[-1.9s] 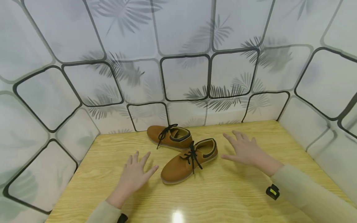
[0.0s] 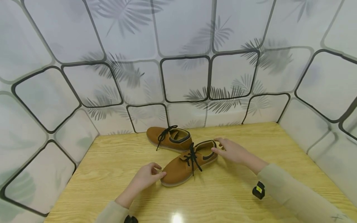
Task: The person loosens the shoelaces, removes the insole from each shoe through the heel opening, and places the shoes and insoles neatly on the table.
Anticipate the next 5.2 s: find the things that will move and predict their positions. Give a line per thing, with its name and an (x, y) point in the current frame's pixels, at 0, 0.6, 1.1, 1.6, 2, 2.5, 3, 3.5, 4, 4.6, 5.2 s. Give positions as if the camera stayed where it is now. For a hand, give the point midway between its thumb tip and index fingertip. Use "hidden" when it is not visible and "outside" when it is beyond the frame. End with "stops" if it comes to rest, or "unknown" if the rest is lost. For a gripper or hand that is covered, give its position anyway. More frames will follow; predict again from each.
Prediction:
left hand: (164, 171) (165, 173) (165, 173) (163, 172) (162, 167) (161, 164) (162, 164) (162, 164) (162, 163) (164, 165) (164, 166)
right hand: (212, 143) (212, 147) (213, 147) (216, 149) (216, 151) (217, 155) (219, 159) (219, 160) (220, 160) (220, 160) (221, 154)

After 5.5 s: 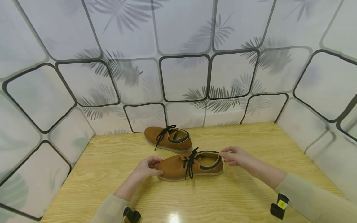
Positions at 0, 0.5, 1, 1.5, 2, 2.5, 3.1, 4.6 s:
right hand: (222, 151) (217, 140) (209, 142) (201, 149) (197, 153) (197, 151) (196, 151) (193, 155)

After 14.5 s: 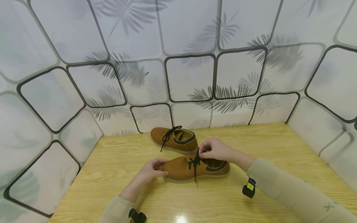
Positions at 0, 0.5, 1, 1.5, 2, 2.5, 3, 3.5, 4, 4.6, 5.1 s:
right hand: (199, 156) (202, 152) (201, 150) (200, 153) (202, 149) (206, 140) (204, 137) (208, 131) (204, 134) (198, 147) (198, 155)

